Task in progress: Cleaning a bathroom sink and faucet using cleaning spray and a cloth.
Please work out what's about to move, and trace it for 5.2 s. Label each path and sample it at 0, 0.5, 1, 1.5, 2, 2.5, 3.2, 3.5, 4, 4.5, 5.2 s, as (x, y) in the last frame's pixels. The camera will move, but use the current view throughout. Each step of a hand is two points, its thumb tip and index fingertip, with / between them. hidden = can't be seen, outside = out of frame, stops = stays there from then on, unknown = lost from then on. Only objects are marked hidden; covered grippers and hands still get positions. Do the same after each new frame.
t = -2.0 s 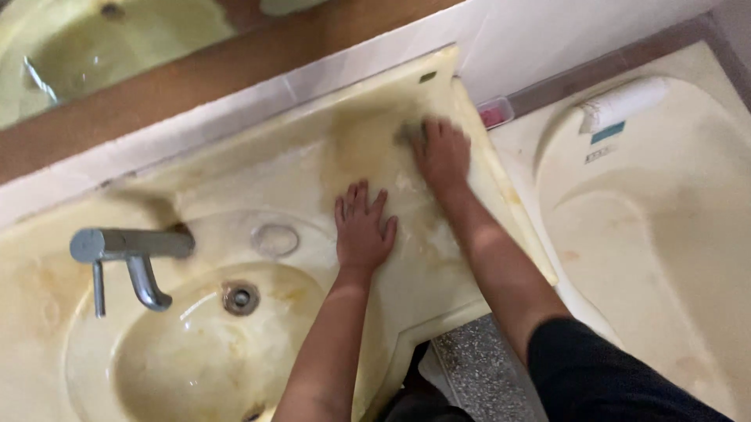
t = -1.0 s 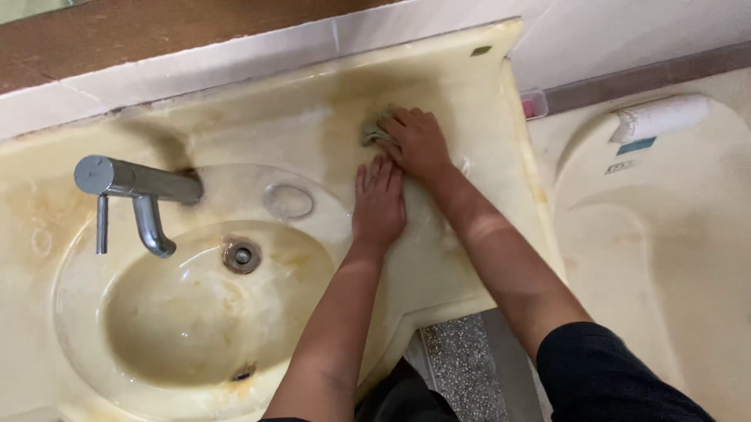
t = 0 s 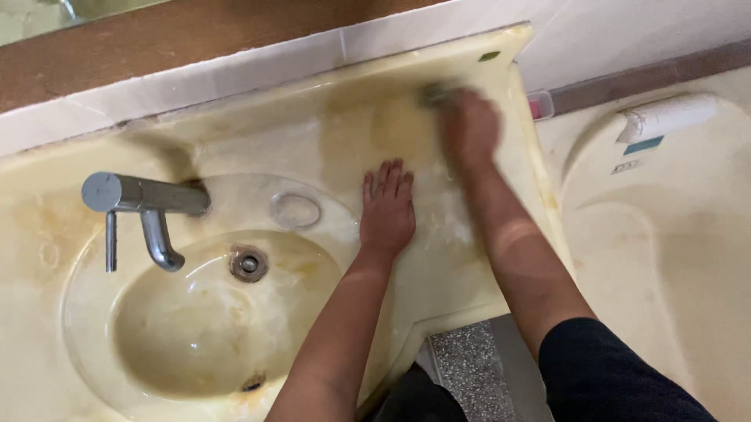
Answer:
grey-green cloth: (438, 94) (449, 90) (488, 81) (409, 98) (349, 111) (328, 113) (331, 181) (320, 220) (348, 239) (367, 233) (505, 204)
left hand: (409, 199)/(409, 175) (407, 199)/(408, 175) (407, 198)/(410, 175) (390, 228)/(381, 214) (388, 272)/(383, 239) (402, 297)/(383, 235) (401, 287)/(380, 237) (405, 284)/(383, 244) (388, 287)/(384, 268) (389, 296)/(381, 262) (386, 303)/(381, 256)
right hand: (448, 107)/(457, 100) (454, 100)/(464, 94) (467, 94)/(479, 80) (398, 107)/(410, 102) (353, 126)/(361, 114) (326, 132)/(335, 129) (344, 194)/(347, 177) (335, 220)/(339, 206) (375, 224)/(376, 218) (372, 255)/(364, 237) (488, 222)/(494, 208)

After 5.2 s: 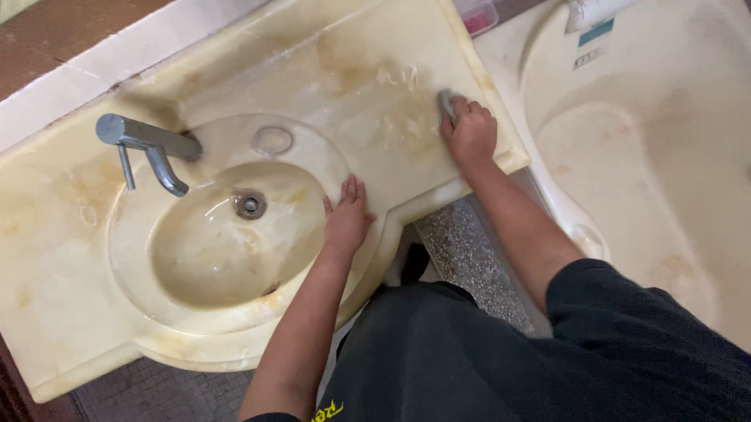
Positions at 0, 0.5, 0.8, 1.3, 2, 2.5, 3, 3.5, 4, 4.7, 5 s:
grey-green cloth: (447, 105) (472, 127) (372, 195) (479, 138) (456, 51) (434, 21) (372, 24) (377, 21) (264, 100) (311, 125) (309, 126)
left hand: (372, 218)/(359, 179) (372, 222)/(358, 181) (373, 222)/(360, 181) (379, 165)/(359, 157) (406, 134)/(371, 110) (405, 132)/(370, 108) (401, 129)/(365, 106) (399, 133)/(365, 106) (394, 135)/(364, 109) (399, 137)/(365, 114) (397, 138)/(372, 118)
right hand: (437, 125)/(439, 111) (459, 154)/(465, 136) (377, 219)/(372, 192) (477, 155)/(488, 134) (455, 69)/(461, 52) (431, 33)/(439, 22) (377, 38)/(380, 39) (372, 28)/(387, 27) (277, 100)/(281, 102) (330, 121)/(312, 127) (325, 123)/(316, 123)

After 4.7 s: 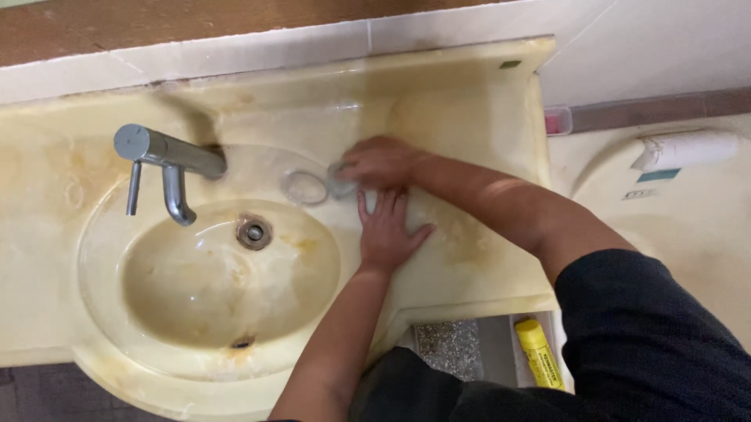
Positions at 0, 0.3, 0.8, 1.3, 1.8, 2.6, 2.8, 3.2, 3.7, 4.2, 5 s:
grey-green cloth: (340, 178) (338, 178) (352, 151) (411, 199) (363, 270) (421, 283) (448, 274) (485, 170) (500, 165) (488, 170) (507, 104)
left hand: (433, 226)/(404, 186) (430, 224)/(410, 191) (427, 270)/(415, 247) (372, 312)/(371, 278) (361, 308)/(370, 275) (400, 278)/(389, 256) (437, 286)/(446, 252) (478, 174)/(476, 153) (496, 171)/(494, 148) (479, 172)/(488, 161) (503, 113)/(514, 98)
right hand: (363, 182)/(341, 180) (357, 180)/(347, 176) (359, 177)/(343, 171) (410, 212)/(420, 200) (376, 283)/(372, 267) (437, 256)/(447, 213) (504, 223)/(515, 202) (513, 231)/(522, 211) (520, 238)/(537, 217) (515, 236)/(533, 217) (511, 241)/(530, 222)

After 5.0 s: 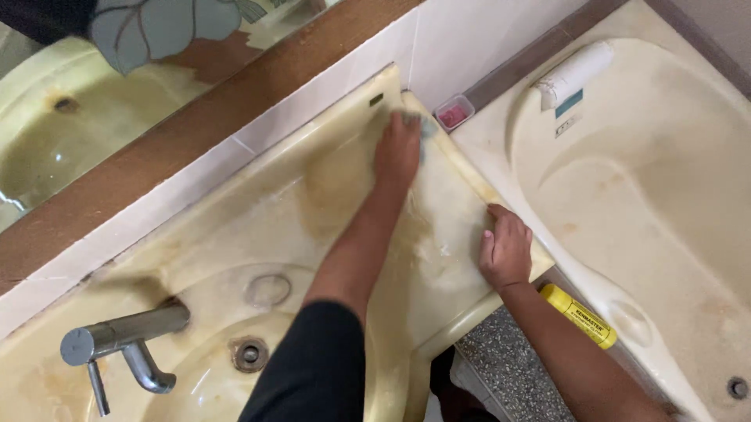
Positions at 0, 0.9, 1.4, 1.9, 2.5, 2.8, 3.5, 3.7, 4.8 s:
grey-green cloth: (414, 124) (372, 101) (397, 72) (394, 109) (362, 134) (369, 127) (343, 151) (332, 163) (385, 105)
left hand: (416, 133)/(417, 117) (377, 124)/(380, 109) (411, 98)/(413, 85) (393, 132)/(394, 120) (359, 159)/(364, 149) (375, 146)/(381, 134) (342, 170)/(345, 161) (328, 182)/(332, 171) (385, 127)/(386, 103)
right hand: (488, 232)/(493, 207) (489, 234)/(494, 208) (477, 236)/(485, 216) (476, 242)/(482, 220) (457, 242)/(479, 217) (456, 242)/(479, 218) (461, 238)/(482, 214) (462, 238)/(485, 215) (456, 235)/(479, 210)

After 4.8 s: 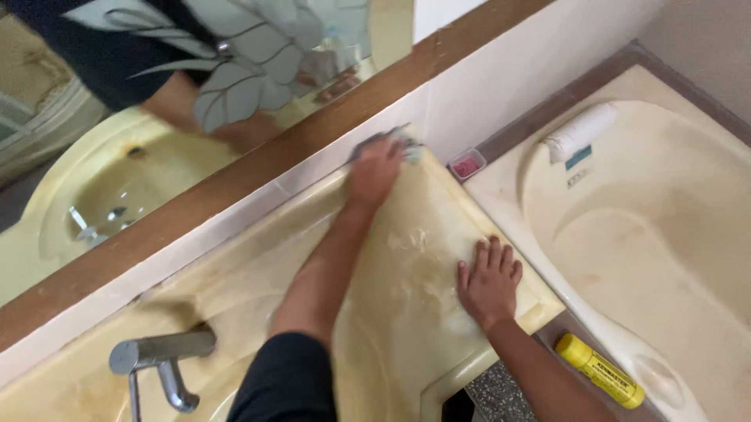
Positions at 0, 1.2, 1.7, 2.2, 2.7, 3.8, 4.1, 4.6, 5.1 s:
grey-green cloth: (397, 145) (351, 156) (280, 234) (288, 202) (289, 235) (415, 165) (436, 273) (435, 166) (465, 297)
left hand: (396, 164)/(398, 144) (361, 160)/(357, 158) (276, 239)/(272, 232) (294, 203)/(287, 198) (292, 239)/(281, 237) (416, 170)/(413, 165) (438, 279)/(428, 277) (434, 169)/(430, 158) (464, 274)/(468, 265)
right hand: (462, 263)/(484, 241) (466, 259)/(487, 235) (470, 256)/(491, 234) (467, 258)/(487, 235) (465, 255)/(488, 232) (468, 260)/(482, 235) (473, 263)/(479, 235) (480, 269)/(479, 237) (471, 269)/(463, 254)

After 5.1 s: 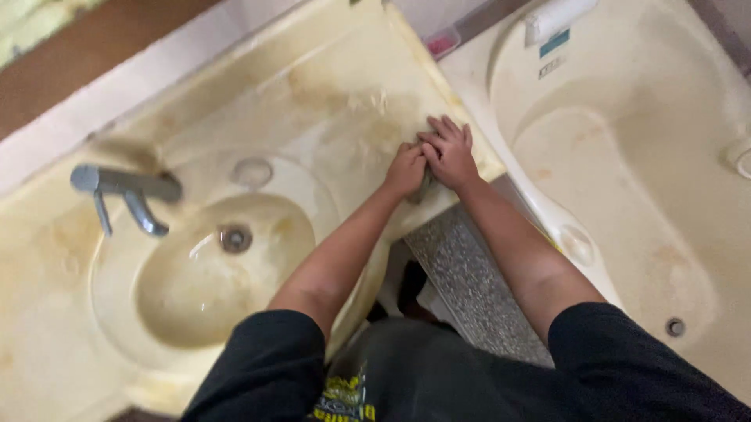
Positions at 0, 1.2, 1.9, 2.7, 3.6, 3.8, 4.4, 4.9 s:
grey-green cloth: (421, 182) (369, 213) (346, 191) (372, 68) (275, 247) (250, 247) (259, 233) (254, 234)
chrome faucet lever: (102, 213) (102, 213) (102, 213) (102, 213) (136, 200) (144, 183) stops
left hand: (422, 160)/(427, 153) (356, 237)/(338, 216) (355, 235)/(331, 216) (355, 237)/(329, 217) (75, 206)/(147, 196) (125, 210)/(182, 203) (231, 218)/(250, 216) (227, 219)/(244, 218)
right hand: (425, 149)/(421, 138) (369, 237)/(361, 224) (345, 214)/(336, 204) (368, 87)/(365, 77) (272, 218)/(251, 229) (253, 216)/(232, 228) (238, 210)/(241, 223) (235, 228)/(234, 223)

